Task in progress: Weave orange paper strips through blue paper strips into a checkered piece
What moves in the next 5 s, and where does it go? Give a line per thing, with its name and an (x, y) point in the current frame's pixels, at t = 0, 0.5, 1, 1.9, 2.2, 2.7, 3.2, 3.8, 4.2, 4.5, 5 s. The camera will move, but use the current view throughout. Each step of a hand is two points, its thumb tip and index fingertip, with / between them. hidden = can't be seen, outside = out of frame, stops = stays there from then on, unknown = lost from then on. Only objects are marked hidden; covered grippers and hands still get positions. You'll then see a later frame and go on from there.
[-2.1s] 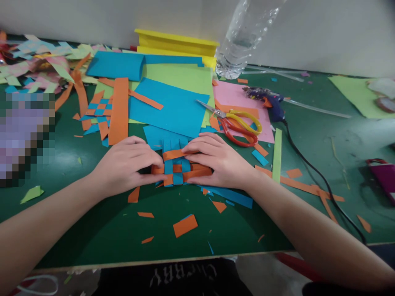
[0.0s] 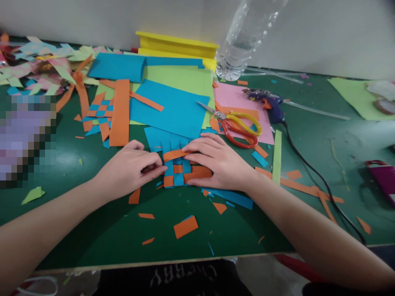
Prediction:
left hand: (167, 168)/(154, 173) (165, 166)/(151, 173) (166, 167)/(154, 174) (165, 167)/(156, 168) (165, 168)/(157, 168) (166, 168)/(157, 170) (165, 167)/(157, 168) (163, 173)/(158, 168) (163, 175)/(158, 169) stops
right hand: (188, 183)/(184, 161) (187, 183)/(182, 161) (188, 182)/(184, 160) (197, 166)/(204, 178) (196, 165)/(201, 176) (192, 168)/(195, 172) (187, 186)/(184, 162) stops

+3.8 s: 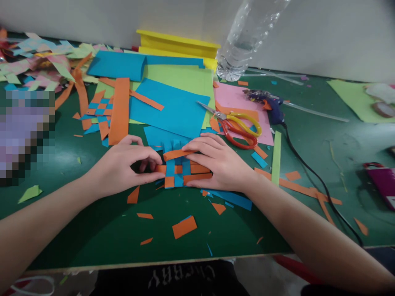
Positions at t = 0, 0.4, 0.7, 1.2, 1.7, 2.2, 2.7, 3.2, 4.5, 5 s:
left hand: (162, 173)/(157, 168) (162, 175)/(158, 169) (162, 177)/(157, 170) (162, 176)/(159, 169) (159, 177)/(154, 167) (162, 178)/(156, 170) (162, 178)/(158, 169) (163, 178)/(160, 173) (164, 181)/(158, 172) (167, 181)/(161, 173)

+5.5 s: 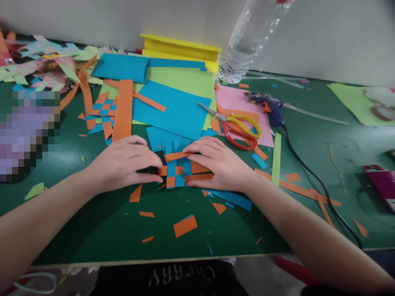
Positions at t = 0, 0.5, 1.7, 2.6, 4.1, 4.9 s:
left hand: (160, 177)/(160, 169) (162, 177)/(161, 174) (164, 178)/(163, 174) (172, 185)/(182, 172) (171, 188)/(182, 166) (171, 189)/(183, 167)
right hand: (188, 184)/(184, 161) (188, 184)/(185, 160) (188, 184)/(184, 160) (189, 184)/(184, 159) (194, 176)/(204, 177) (199, 171)/(205, 172)

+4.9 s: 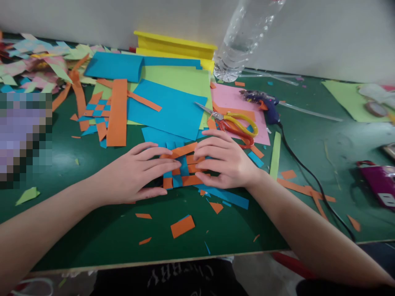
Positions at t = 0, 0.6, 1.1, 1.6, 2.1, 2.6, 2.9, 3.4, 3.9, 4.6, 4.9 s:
left hand: (167, 190)/(179, 167) (153, 178)/(159, 175) (158, 182)/(166, 177) (157, 176)/(159, 174) (160, 176)/(156, 170) (159, 171)/(158, 165) (159, 172)/(155, 168) (159, 176)/(162, 171) (160, 178)/(166, 172) (159, 177)/(161, 173) (159, 172)/(156, 168)
right hand: (195, 171)/(201, 172) (192, 174)/(190, 170) (189, 179)/(186, 169) (189, 184)/(187, 167) (182, 187)/(172, 150) (170, 186)/(164, 152) (175, 187)/(171, 147) (180, 187)/(179, 174) (181, 185)/(178, 165) (172, 184)/(171, 166) (170, 190)/(172, 166)

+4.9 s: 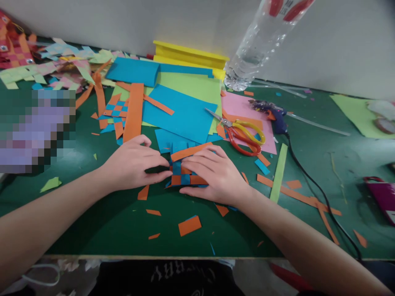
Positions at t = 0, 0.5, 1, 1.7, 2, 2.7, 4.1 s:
left hand: (172, 172)/(167, 168) (177, 190)/(169, 167) (174, 180)/(169, 164) (176, 184)/(170, 165) (177, 186)/(170, 167) (175, 186)/(158, 170) (174, 180)/(164, 173)
right hand: (181, 190)/(184, 167) (193, 190)/(190, 166) (199, 183)/(199, 159) (195, 182)/(197, 164) (192, 184)/(195, 167) (185, 192)/(185, 170) (189, 187)/(188, 176)

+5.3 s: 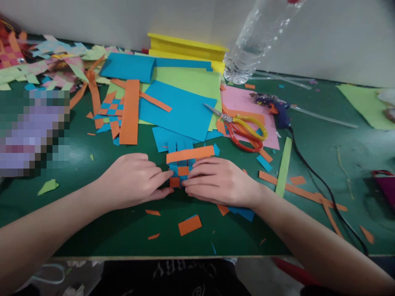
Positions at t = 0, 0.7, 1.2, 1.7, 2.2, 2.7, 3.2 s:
left hand: (172, 187)/(168, 175) (173, 178)/(159, 174) (175, 191)/(158, 176) (175, 185)/(158, 175) (176, 186)/(160, 175) (175, 185)/(162, 172) (174, 184)/(162, 169)
right hand: (191, 190)/(188, 192) (189, 187)/(186, 181) (184, 189)/(179, 166) (181, 184)/(177, 164) (181, 185)/(177, 165) (180, 184)/(176, 163) (178, 182)/(174, 161)

